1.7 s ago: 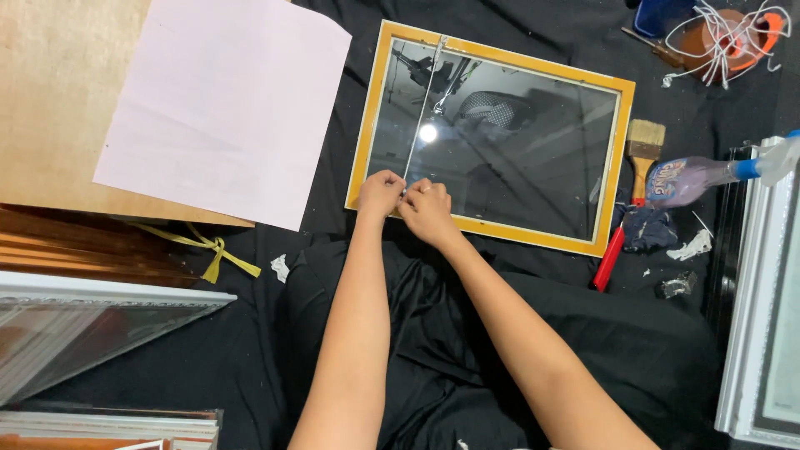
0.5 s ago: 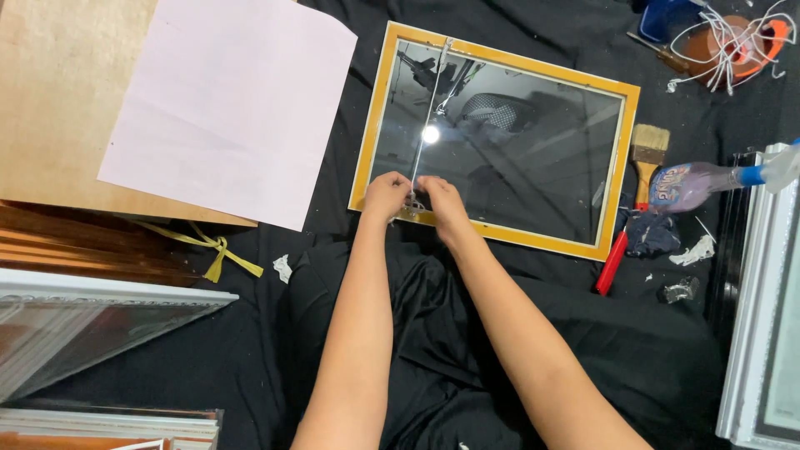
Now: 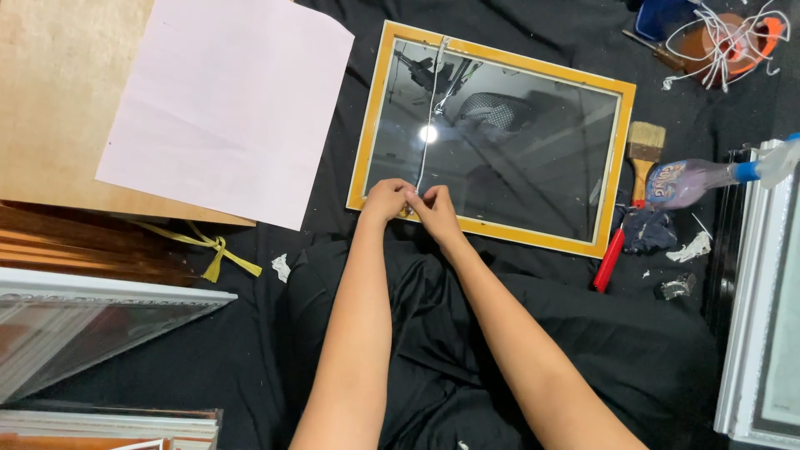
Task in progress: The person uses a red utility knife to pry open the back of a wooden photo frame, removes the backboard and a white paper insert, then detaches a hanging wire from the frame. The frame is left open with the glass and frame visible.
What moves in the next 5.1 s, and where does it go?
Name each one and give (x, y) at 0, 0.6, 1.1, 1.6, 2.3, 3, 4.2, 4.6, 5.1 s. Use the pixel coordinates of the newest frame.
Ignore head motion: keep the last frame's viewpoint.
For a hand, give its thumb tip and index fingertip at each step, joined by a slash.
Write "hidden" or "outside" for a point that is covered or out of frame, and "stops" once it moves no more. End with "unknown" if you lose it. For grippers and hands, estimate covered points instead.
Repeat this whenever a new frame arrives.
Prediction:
left hand: (407, 192)/(414, 192) (411, 204)/(418, 192) (411, 191)/(401, 188) (410, 189)/(399, 194) (414, 196)/(413, 197) (412, 196)/(397, 187) (424, 202)/(422, 197) (416, 201)/(419, 197) (408, 191)/(410, 191)
right hand: (406, 194)/(427, 198) (426, 187)/(424, 190) (429, 183)/(423, 184) (416, 195)/(411, 181) (434, 177)/(431, 183) (436, 180)/(432, 178) (419, 192)/(418, 186) (433, 162)/(432, 163) (434, 171)/(434, 161)

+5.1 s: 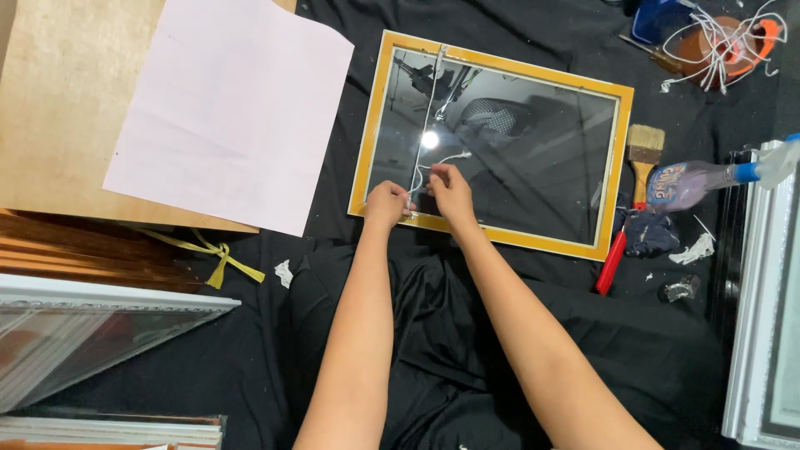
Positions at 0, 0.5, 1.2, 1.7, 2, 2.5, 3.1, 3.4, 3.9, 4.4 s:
left hand: (407, 198)/(409, 197) (404, 199)/(406, 198) (408, 204)/(416, 197) (403, 193)/(392, 192) (407, 191)/(394, 197) (408, 197)/(410, 198) (413, 206)/(415, 199) (416, 209)/(414, 202) (408, 193)/(390, 191) (402, 179)/(409, 195)
right hand: (432, 177)/(432, 168) (413, 196)/(409, 190) (424, 156)/(420, 163) (419, 202)/(413, 200) (402, 206)/(404, 195) (420, 199)/(425, 203) (424, 177)/(429, 205) (412, 160)/(413, 189) (424, 195)/(421, 193) (415, 205)/(409, 197)

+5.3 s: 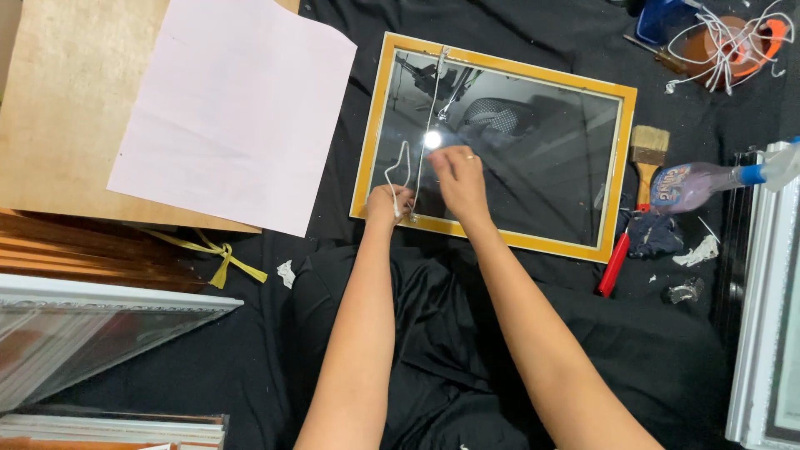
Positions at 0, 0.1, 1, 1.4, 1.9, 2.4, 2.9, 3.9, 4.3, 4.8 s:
white hanging cord: (422, 145) (424, 143) (510, 161) (665, 159) (549, 198) (549, 202) (479, 166) (477, 15) outside outside
left hand: (412, 195)/(415, 195) (402, 189)/(406, 190) (371, 190)/(378, 183) (362, 186)/(354, 179) (259, 203)/(242, 247) (264, 231)/(264, 240) (345, 178)/(327, 180) (405, 184)/(352, 151) (401, 183)/(352, 153) (365, 175)/(348, 175)
right hand: (433, 152)/(429, 157) (459, 158)/(452, 171) (479, 125)/(472, 113) (608, 131)/(598, 135) (560, 215)/(555, 211) (565, 231)/(557, 233) (500, 248)/(498, 249) (489, 48)/(495, 40) (490, 101)/(491, 99) (536, 247)/(533, 256)

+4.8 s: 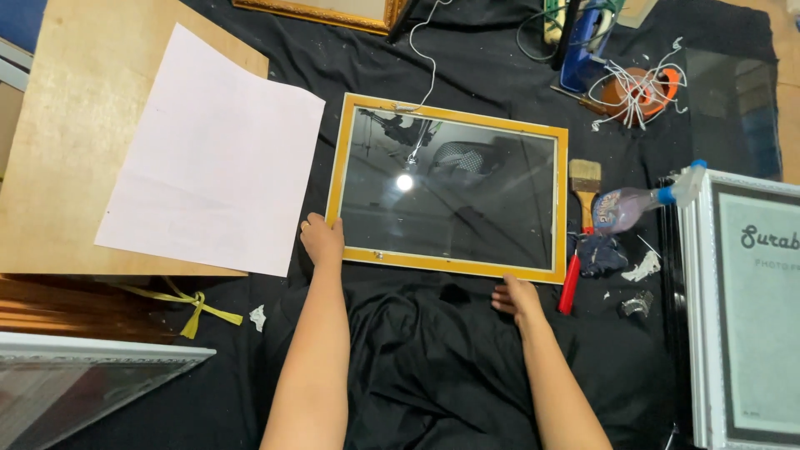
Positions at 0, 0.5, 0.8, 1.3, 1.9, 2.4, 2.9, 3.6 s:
yellow wooden photo frame with glass: (448, 188) (448, 180) (420, 181) (401, 176) (468, 179) (482, 181) (483, 180) (400, 186)
left hand: (339, 221)/(322, 222) (351, 219)/(333, 228) (342, 237)/(324, 252) (383, 258)/(371, 278) (504, 301)/(491, 306) (403, 179)/(384, 184) (417, 208)/(403, 211) (391, 258)/(394, 272)
right hand: (503, 276)/(502, 285) (502, 258)/(504, 268) (498, 237)/(503, 246) (494, 213)/(503, 209) (526, 274)/(547, 268) (541, 277)/(563, 266) (559, 267)/(576, 261) (525, 182)/(526, 164)

